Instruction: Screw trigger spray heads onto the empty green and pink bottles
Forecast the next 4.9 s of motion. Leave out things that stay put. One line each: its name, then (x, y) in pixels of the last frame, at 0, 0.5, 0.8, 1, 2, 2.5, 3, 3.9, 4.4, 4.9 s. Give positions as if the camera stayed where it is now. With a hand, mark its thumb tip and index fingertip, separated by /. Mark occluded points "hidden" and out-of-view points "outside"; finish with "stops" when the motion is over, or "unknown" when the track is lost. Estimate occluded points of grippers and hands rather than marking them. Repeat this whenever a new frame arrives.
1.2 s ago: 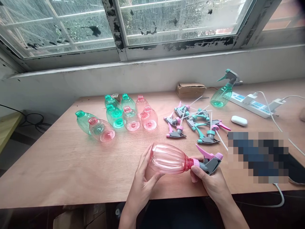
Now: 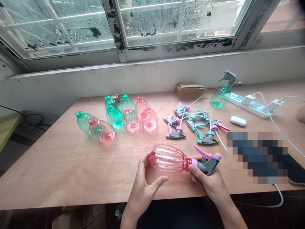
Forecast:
pink spray bottle with pink and grey trigger head: (170, 158) (171, 160) (173, 158) (172, 160) (177, 167) (189, 191) outside (227, 103) (225, 102) (225, 102)
left hand: (162, 171)/(152, 151) (161, 171)/(149, 148) (160, 168)/(155, 149) (160, 170)/(154, 151) (170, 184)/(158, 152) outside/(164, 170) outside/(181, 210) (150, 178)/(154, 168) stops
right hand: (188, 164)/(189, 164) (189, 165)/(190, 164) (192, 166)/(192, 165) (192, 165)/(192, 165) (202, 160)/(198, 164) (210, 165)/(212, 177) (230, 182)/(220, 186) (230, 86)/(233, 89) (232, 104)/(236, 104) (259, 172)/(285, 168)

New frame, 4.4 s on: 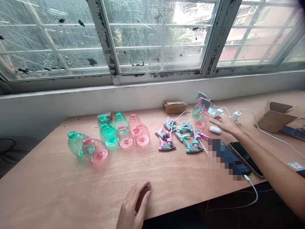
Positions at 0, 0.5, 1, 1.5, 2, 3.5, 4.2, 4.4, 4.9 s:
black smartphone with white cable: (229, 158) (229, 158) (232, 159) (232, 162) (250, 161) (247, 163) stops
clear pink bottle: (142, 135) (142, 135) (142, 135) (142, 135) (142, 135) (142, 135) (144, 170) (144, 173) (147, 172)
pink and grey trigger spray head: (167, 146) (167, 146) (167, 146) (167, 146) (167, 146) (167, 146) (168, 155) (172, 160) (247, 175)
left hand: (148, 193)/(151, 184) (148, 191)/(151, 184) (150, 192)/(152, 185) (150, 192)/(153, 185) (151, 192)/(153, 185) (148, 155)/(140, 141) (153, 168)/(138, 157) (152, 180)/(136, 165) (145, 180)/(144, 163)
right hand: (209, 117)/(212, 117) (238, 173)/(256, 166) (232, 167)/(248, 160) (230, 168)/(245, 162) (255, 162)/(265, 162) (170, 156)/(168, 143) (164, 160)/(161, 147) (171, 163)/(169, 158) (270, 175)/(228, 172)

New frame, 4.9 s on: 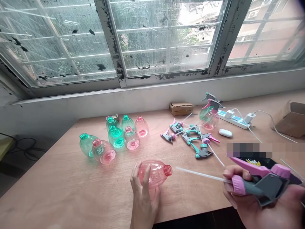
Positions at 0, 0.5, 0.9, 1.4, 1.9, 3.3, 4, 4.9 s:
clear pink bottle: (153, 174) (163, 176) (162, 175) (164, 179) (167, 181) (169, 183) (167, 181) (165, 183)
pink and grey trigger spray head: (264, 184) (202, 177) (198, 180) (203, 182) (206, 180) (204, 178) (203, 178) (202, 179)
left hand: (152, 182)/(151, 165) (156, 184)/(154, 167) (159, 183)/(140, 164) (160, 187)/(146, 163) (165, 194)/(148, 166) (169, 196)/(149, 165) (167, 199)/(151, 166) (163, 201)/(147, 165)
right hand: (293, 187)/(242, 180) (187, 176)/(187, 167) (181, 180)/(181, 168) (183, 180)/(185, 174) (187, 178)/(187, 175) (187, 177)/(189, 179) (186, 177)/(188, 180) (186, 177)/(187, 182)

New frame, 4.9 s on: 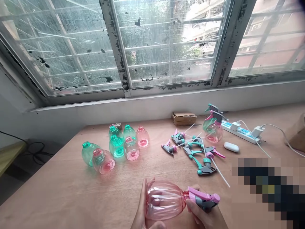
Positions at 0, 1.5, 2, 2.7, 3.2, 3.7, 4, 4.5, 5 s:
left hand: (159, 223)/(146, 179) (163, 220)/(151, 179) (164, 221)/(149, 179) stops

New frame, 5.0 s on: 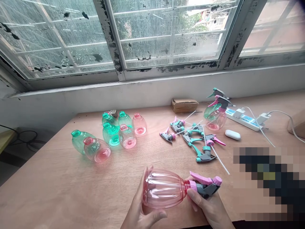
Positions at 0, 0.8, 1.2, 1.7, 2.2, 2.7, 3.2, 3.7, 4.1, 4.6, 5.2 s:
left hand: (162, 211)/(147, 170) (163, 212)/(145, 169) (164, 209)/(144, 168) (164, 211)/(145, 167) (163, 210)/(147, 168) (162, 206)/(146, 168) (162, 205)/(148, 169) (160, 204)/(148, 169) (160, 199)/(149, 168) (161, 203)/(149, 169) (163, 205)/(147, 168)

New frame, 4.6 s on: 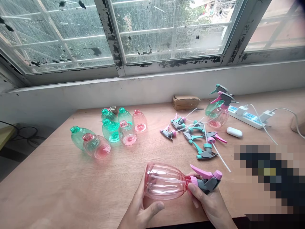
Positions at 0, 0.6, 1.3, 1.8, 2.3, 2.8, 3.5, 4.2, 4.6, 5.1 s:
left hand: (161, 200)/(149, 165) (163, 201)/(147, 164) (163, 206)/(146, 165) (165, 208)/(147, 165) (161, 206)/(147, 166) (162, 203)/(147, 165) (162, 202)/(148, 164) (161, 199)/(146, 165) (161, 198)/(149, 165) (159, 197)/(149, 165)
right hand: (188, 181)/(186, 184) (189, 181)/(186, 177) (188, 183)/(184, 182) (188, 183)/(185, 182) (187, 183)/(186, 178) stops

